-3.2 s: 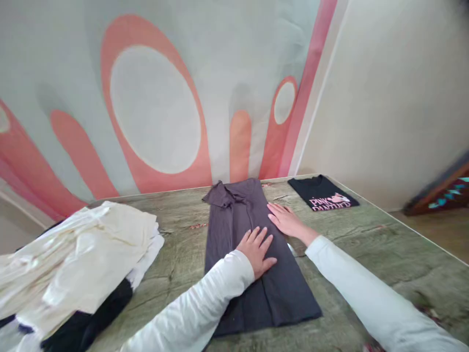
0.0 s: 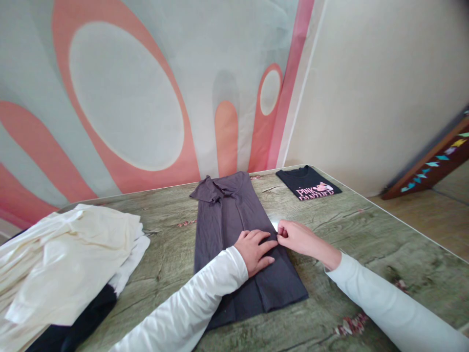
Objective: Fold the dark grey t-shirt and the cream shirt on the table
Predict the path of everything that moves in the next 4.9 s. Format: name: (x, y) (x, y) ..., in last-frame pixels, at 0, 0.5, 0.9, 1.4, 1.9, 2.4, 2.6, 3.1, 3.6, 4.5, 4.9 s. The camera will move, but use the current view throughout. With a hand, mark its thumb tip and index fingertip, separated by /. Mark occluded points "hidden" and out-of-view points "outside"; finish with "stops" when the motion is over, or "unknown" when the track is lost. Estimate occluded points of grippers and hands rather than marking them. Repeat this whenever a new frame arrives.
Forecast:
dark grey t-shirt: (237, 235) (238, 234) (237, 236) (238, 237) (237, 239) (241, 242) (243, 246) (245, 244) (245, 237) (243, 231) (242, 230)
left hand: (275, 261)/(278, 244) (275, 265)/(281, 249) (276, 266)/(277, 245) (280, 278)/(286, 254) (290, 286)/(296, 269) (273, 269)/(261, 236) (286, 288)/(267, 247) (267, 257)/(258, 230) (258, 223)/(253, 207) stops
right hand: (281, 236)/(281, 236) (287, 242)/(288, 243) (291, 255)/(294, 259) (306, 285)/(308, 282) (276, 232)/(272, 233) (262, 237)/(256, 216) (269, 247)/(262, 223) (257, 203)/(257, 193) (249, 195)/(249, 187) (253, 174)/(256, 176) (239, 188)/(236, 185)

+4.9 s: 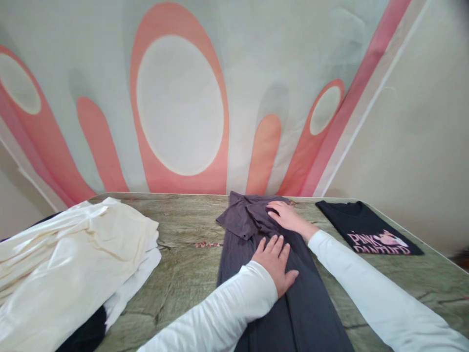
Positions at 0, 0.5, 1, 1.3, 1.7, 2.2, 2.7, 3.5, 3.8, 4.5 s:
left hand: (299, 272)/(291, 245) (299, 272)/(291, 245) (299, 272)/(291, 246) (293, 265)/(287, 242) (263, 228)/(262, 223) (252, 207)/(252, 200) (245, 204)/(250, 197) (252, 207)/(254, 204) (251, 207)/(251, 203) (252, 220)/(253, 219)
right hand: (271, 212)/(267, 206) (255, 208)/(252, 205) (260, 202)/(258, 199) (284, 197)/(280, 196) (286, 199)/(285, 198) (287, 197)/(287, 199) (275, 200)/(275, 200) (268, 231)/(266, 232) (267, 232)/(264, 234) (266, 227)/(268, 232)

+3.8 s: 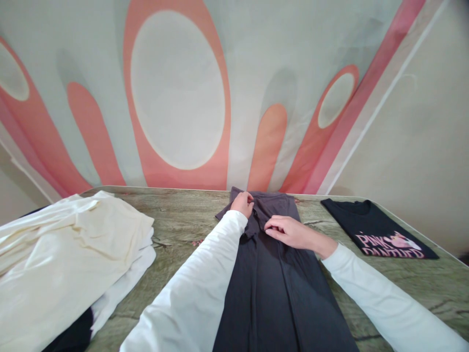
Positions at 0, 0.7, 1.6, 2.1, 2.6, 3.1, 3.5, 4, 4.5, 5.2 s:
left hand: (252, 204)/(253, 200) (253, 218)/(254, 217) (259, 218)/(257, 217) (259, 219)/(263, 216) (253, 209)/(258, 206) (256, 210)/(259, 204) (259, 210)/(256, 205) (258, 209)/(257, 202) (258, 208)/(256, 204) (258, 212)/(256, 201)
right hand: (269, 232)/(265, 233) (268, 226)/(270, 231) (269, 225)/(270, 227) (274, 217)/(272, 222) (270, 225)/(269, 230) (271, 229)/(258, 231) (280, 232)/(270, 234) (276, 231)/(266, 232) (276, 227)/(269, 230) (270, 235)/(260, 224)

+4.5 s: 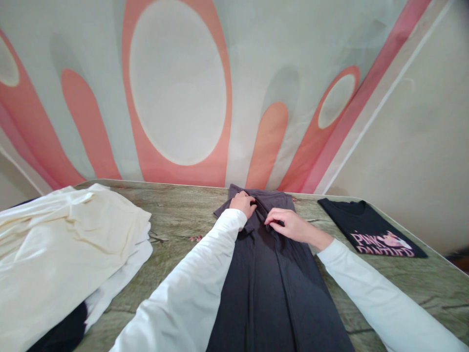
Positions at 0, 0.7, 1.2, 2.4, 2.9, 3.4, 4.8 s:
left hand: (256, 205)/(255, 202) (256, 210)/(255, 199) (255, 205)/(257, 197) (251, 198)/(250, 201) (251, 202)/(249, 203) (270, 211)/(268, 203) (256, 214)/(260, 207)
right hand: (274, 224)/(267, 227) (268, 232)/(258, 221) (270, 231)/(261, 229) (268, 235)/(260, 235) (270, 228)/(262, 225) (279, 215)/(272, 208) (282, 203)/(278, 197)

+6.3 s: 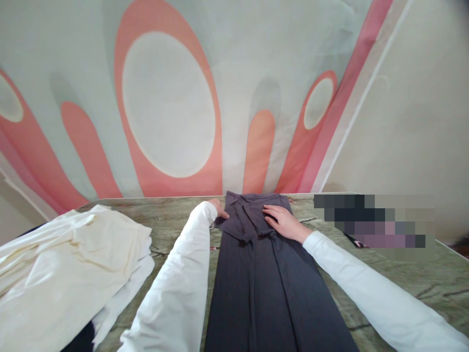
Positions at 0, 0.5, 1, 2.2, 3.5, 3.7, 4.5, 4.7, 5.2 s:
left hand: (228, 217)/(221, 214) (258, 205)/(254, 199) (235, 202)/(241, 199) (235, 204)/(239, 198) (244, 206)/(241, 198) (250, 207)/(249, 204) (251, 211)/(250, 202) (259, 215)/(254, 206) (262, 235)/(266, 233)
right hand: (267, 218)/(262, 212) (268, 219)/(262, 212) (274, 219)/(263, 203) (263, 237)/(255, 232) (271, 211)/(275, 212) (275, 206)/(276, 205) (277, 211)/(273, 208) stops

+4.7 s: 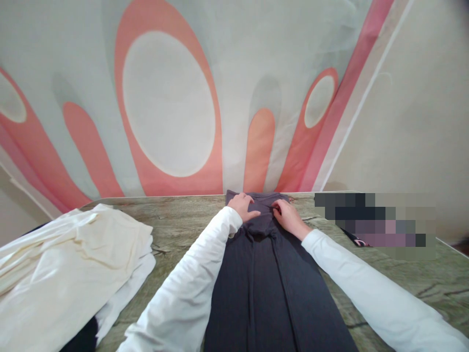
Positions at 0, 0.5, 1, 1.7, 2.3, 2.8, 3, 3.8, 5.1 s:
dark grey t-shirt: (267, 267) (268, 268) (268, 269) (268, 267) (269, 270) (273, 284) (275, 291) (273, 307) (273, 307)
left hand: (259, 214)/(253, 204) (262, 233)/(265, 231) (262, 230)/(263, 226) (251, 237)/(247, 218) (256, 248)/(247, 221) (236, 255)/(238, 236) (247, 280)/(253, 256) (256, 314)/(258, 271) (241, 270)/(246, 249)
right hand: (276, 210)/(273, 207) (277, 210)/(273, 207) (277, 208)/(274, 205) (268, 213)/(261, 205) (266, 217)/(260, 207) (280, 232)/(275, 219) (283, 244)/(279, 227) (277, 293)/(261, 275) (259, 202)/(264, 196)

